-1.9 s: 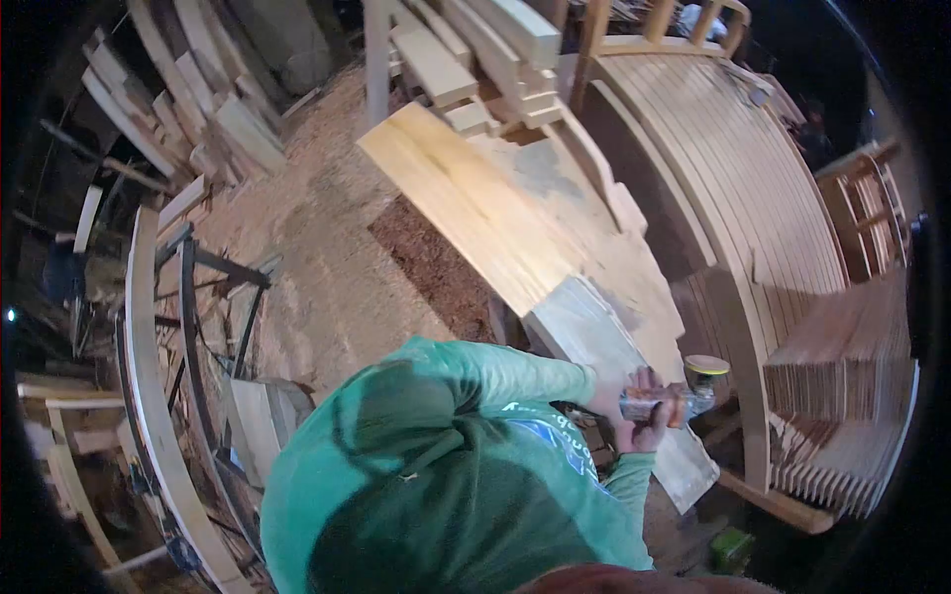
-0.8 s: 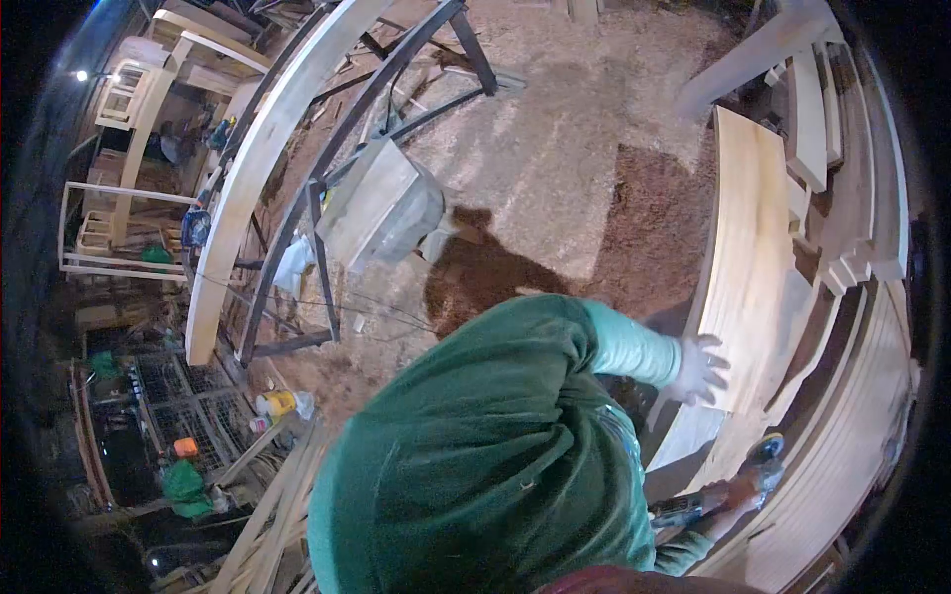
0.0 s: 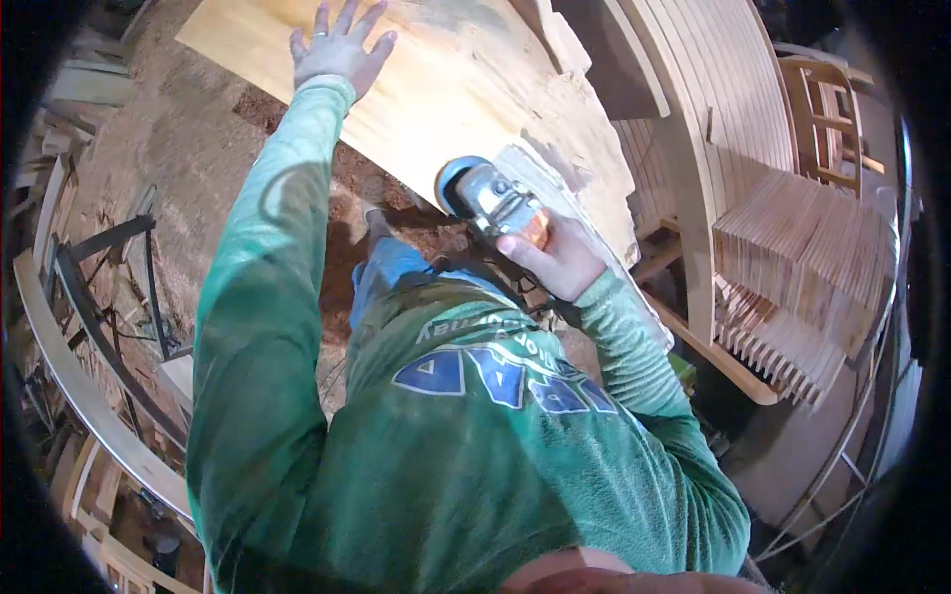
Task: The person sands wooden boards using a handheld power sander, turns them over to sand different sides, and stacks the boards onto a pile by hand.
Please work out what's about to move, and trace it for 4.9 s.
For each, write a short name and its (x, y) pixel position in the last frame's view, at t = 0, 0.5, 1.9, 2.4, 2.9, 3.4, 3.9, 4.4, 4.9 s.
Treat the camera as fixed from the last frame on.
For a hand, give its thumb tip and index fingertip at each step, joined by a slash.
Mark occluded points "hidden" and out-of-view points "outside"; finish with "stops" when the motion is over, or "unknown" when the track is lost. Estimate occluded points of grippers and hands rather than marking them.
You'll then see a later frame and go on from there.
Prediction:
handheld power sander: (513, 220) (528, 125) (516, 109) (445, 179) (468, 161) (615, 168) (630, 250) (653, 276) (620, 278)
wide yellowish wooden board: (361, 86) (359, 89) (342, 67) (341, 55) (344, 58) (362, 57) (359, 69) (413, 29) (422, 60)
left hand: (390, 37)/(376, 3) (384, 37)/(370, 3) (385, 32)/outside (385, 37)/(377, 1) (385, 38)/(375, 3) (423, 228)/(454, 193) (316, 120)/(368, 95) (452, 64)/(448, 20) (512, 61)/(482, 35)
right hand: (500, 241)/(509, 216) (504, 135)/(517, 138) (493, 122)/(517, 135) (424, 202)/(445, 183) (457, 165)/(470, 162) (590, 177)/(592, 179) (607, 269)/(611, 255) (632, 278)/(635, 265) (613, 277)/(607, 269)

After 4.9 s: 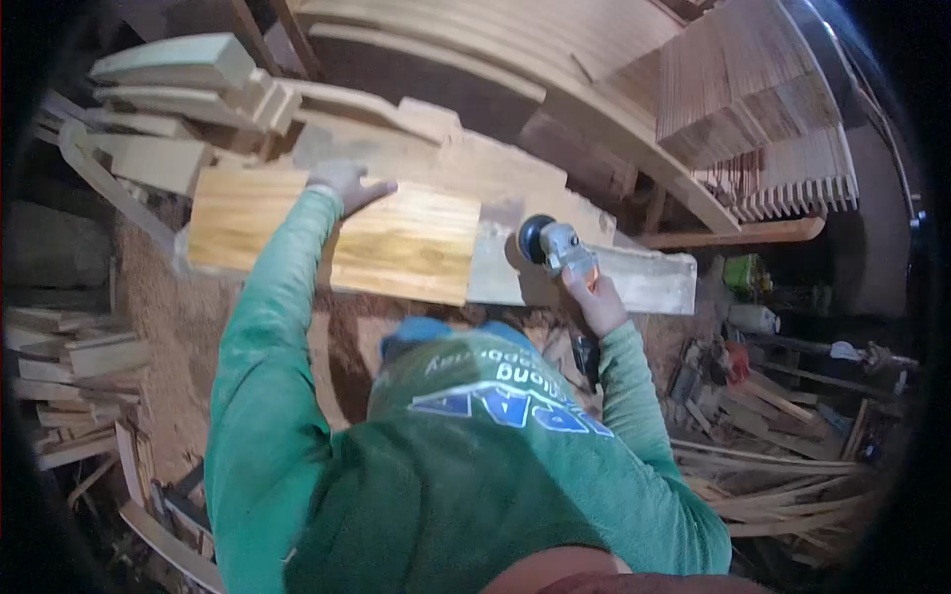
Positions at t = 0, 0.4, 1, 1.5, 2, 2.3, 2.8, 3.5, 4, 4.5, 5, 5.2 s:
handheld power sander: (574, 269) (497, 292) (489, 209) (462, 294) (476, 255) (481, 248) (474, 274) (515, 203) (623, 311) (630, 267) (572, 248) (531, 261)
wide yellowish wooden board: (336, 232) (339, 235) (335, 238) (335, 235) (339, 237) (339, 236) (339, 236) (346, 237) (371, 231) (184, 150) (316, 279) (333, 271)
left hand: (387, 186)/(359, 180) (377, 182)/(358, 178) (374, 180)/(359, 180) (374, 181)/(360, 179) (372, 181)/(359, 180) (372, 180)/(360, 180) (372, 180)/(360, 179) (377, 190)/(362, 182) (465, 191)/(438, 170) (205, 41)/(203, 24) (186, 289)/(196, 289) (195, 304)/(213, 304)
right hand: (562, 275)/(563, 268) (488, 314)/(495, 295) (466, 229)/(487, 224) (450, 320)/(464, 299) (465, 283)/(477, 267) (468, 275)/(476, 259) (466, 297)/(472, 273) (491, 221)/(509, 221) (614, 309)/(602, 319) (621, 270)/(602, 281) (566, 257)/(555, 263) (521, 278)/(524, 272)

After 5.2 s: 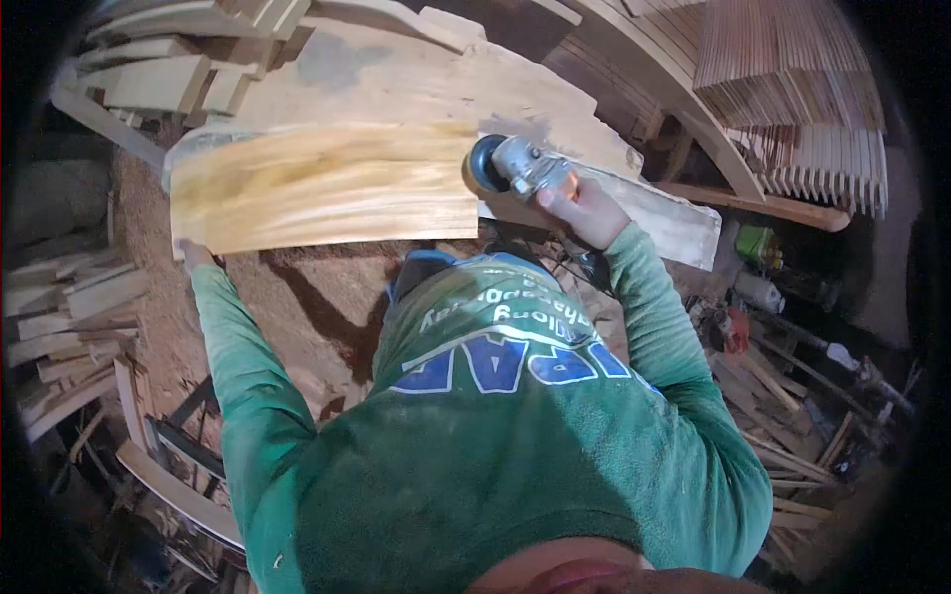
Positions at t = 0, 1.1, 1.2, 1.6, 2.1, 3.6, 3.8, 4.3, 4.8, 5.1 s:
handheld power sander: (547, 180) (464, 207) (460, 217) (462, 216) (450, 184) (421, 138) (460, 157) (471, 145) (555, 94) (629, 176)
wide yellowish wooden board: (327, 184) (316, 193) (315, 191) (315, 182) (313, 187) (303, 186) (302, 188) (312, 185) stops
left hand: (178, 226)/(198, 225) (269, 203)/(270, 215) (269, 203)/(270, 215) (272, 204)/(273, 220) (272, 203)/(274, 220) (326, 241)/(307, 187) (307, 230)/(316, 175) (312, 236)/(323, 175) (393, 235)/(423, 195) (372, 233)/(406, 192)
right hand: (534, 196)/(537, 192) (460, 240)/(467, 214) (460, 245)/(469, 218) (458, 239)/(460, 206) (444, 213)/(449, 186) (403, 177)/(442, 159) (442, 191)/(454, 169) (453, 178)/(473, 167) (529, 107)/(542, 118) (606, 188)/(609, 176)

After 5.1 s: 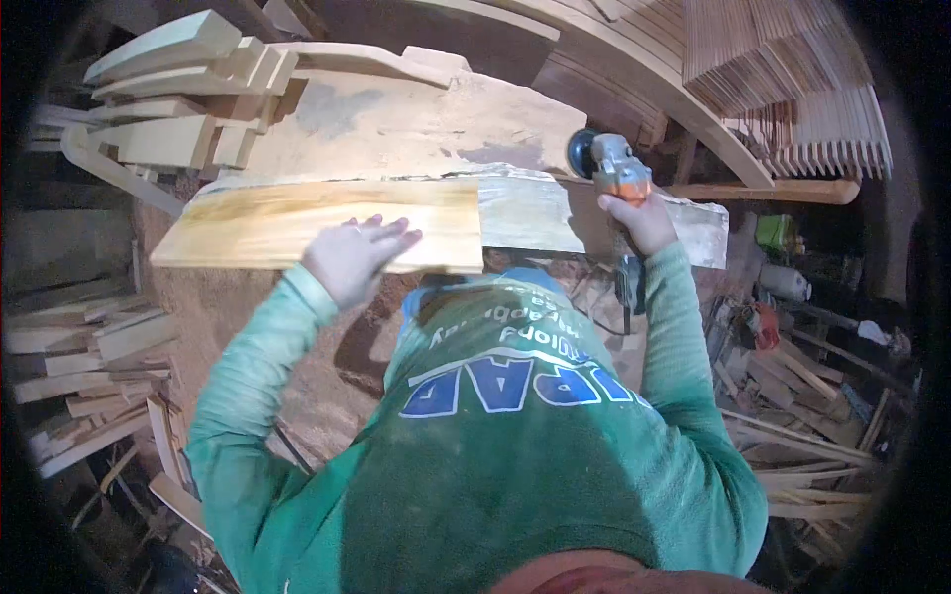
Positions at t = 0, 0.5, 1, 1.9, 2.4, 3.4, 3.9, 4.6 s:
handheld power sander: (624, 184) (625, 247) (500, 242) (498, 249) (494, 215) (521, 139) (504, 233) (476, 231)
wide yellowish wooden board: (327, 226) (357, 175) (357, 192) (356, 195) (356, 195) (357, 191) (354, 194) (345, 191)
left hand: (384, 266)/(411, 226) (433, 128)/(393, 121) (403, 130)/(390, 138) (397, 128)/(389, 139) (397, 128)/(388, 140) (396, 129)/(388, 141) (397, 128)/(388, 139) (394, 125)/(386, 124)
right hand: (602, 199)/(606, 187) (608, 262)/(612, 242) (488, 272)/(506, 253) (487, 273)/(507, 248) (480, 236)/(497, 223) (495, 159)/(525, 163) (487, 262)/(502, 243) (461, 252)/(480, 234)

